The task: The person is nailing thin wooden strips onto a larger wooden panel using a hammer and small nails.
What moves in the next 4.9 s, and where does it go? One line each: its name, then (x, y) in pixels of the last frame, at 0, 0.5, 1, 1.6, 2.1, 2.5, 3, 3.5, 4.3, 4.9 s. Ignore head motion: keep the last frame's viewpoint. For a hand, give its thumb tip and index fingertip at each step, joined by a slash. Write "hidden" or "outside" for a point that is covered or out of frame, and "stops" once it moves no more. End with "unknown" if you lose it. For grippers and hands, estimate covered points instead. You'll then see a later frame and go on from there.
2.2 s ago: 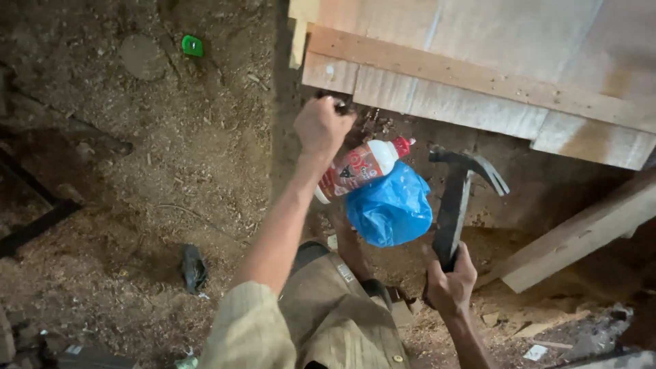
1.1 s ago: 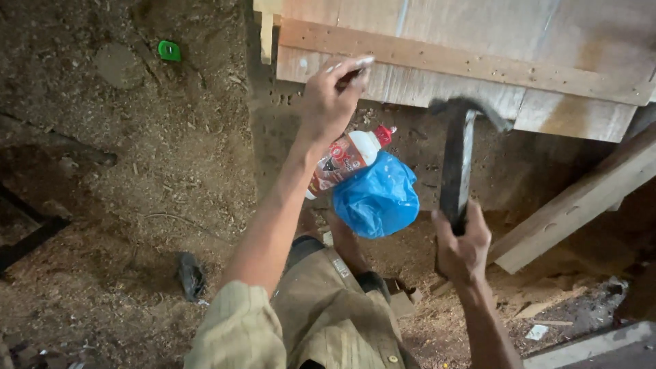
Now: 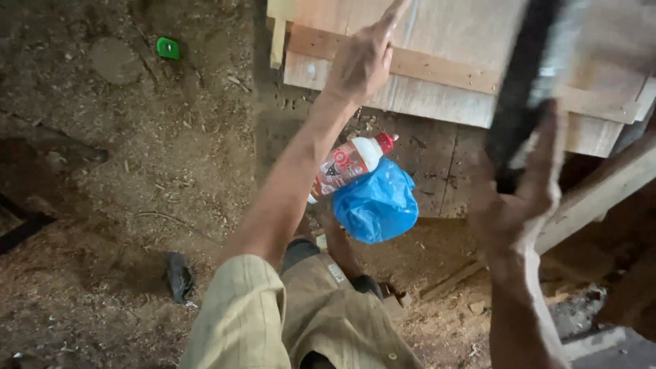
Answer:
left hand: (394, 46)/outside (393, 50)/(396, 47) (396, 56)/(392, 43) (394, 52)/(375, 3) (353, 25)/outside (354, 27)/outside (334, 39)/(324, 14) (318, 112)/(306, 100) (458, 71)/(471, 40) (413, 31)/outside
right hand: (499, 143)/(567, 121) (441, 174)/(472, 133) (439, 176)/(470, 136) (442, 153)/(476, 115) (474, 165)/(539, 148) (441, 160)/(501, 154) (449, 169)/(465, 118) (444, 271)/(451, 275) (494, 194)/(549, 165) (569, 188)/(586, 184)

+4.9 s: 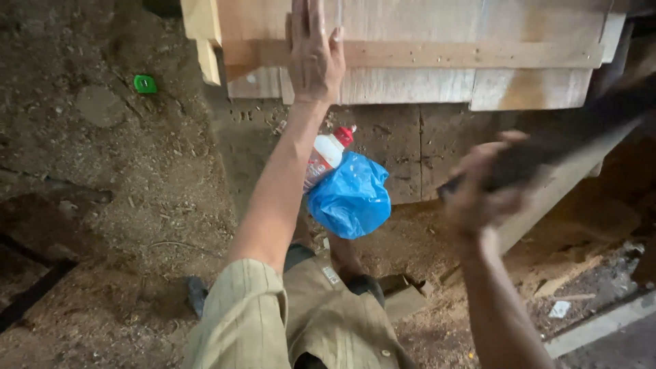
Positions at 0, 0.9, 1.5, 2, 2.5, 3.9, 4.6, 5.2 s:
left hand: (343, 22)/outside (330, 28)/outside (380, 132)/(376, 135) (307, 122)/(307, 121) (317, 124)/(317, 120) outside (425, 47)/(427, 17) (391, 147)/(393, 140)
right hand: (499, 150)/(513, 143) (429, 167)/(442, 167) (405, 305)/(408, 315) (393, 318)/(389, 319) (416, 315)/(419, 326) (531, 142)/(593, 125) (433, 250)/(444, 231) (388, 321)/(397, 320)

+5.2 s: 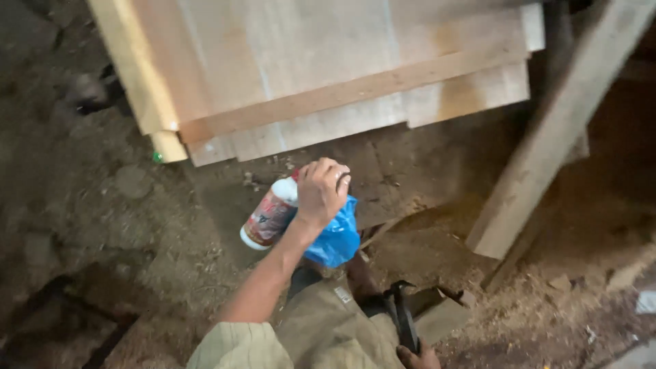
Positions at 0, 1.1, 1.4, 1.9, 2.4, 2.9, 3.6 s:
left hand: (342, 181)/(342, 175) (250, 187)/(252, 187) (257, 191)/(254, 192) (273, 169)/(270, 165) (361, 112)/(355, 120) (340, 112)/(338, 109) (372, 79)/(349, 50)
right hand: (401, 344)/(415, 342) (400, 336)/(409, 339) (399, 344)/(410, 344) (415, 345)/(426, 343) (430, 281)/(439, 267) (438, 255)/(462, 223) (444, 169)/(479, 134)

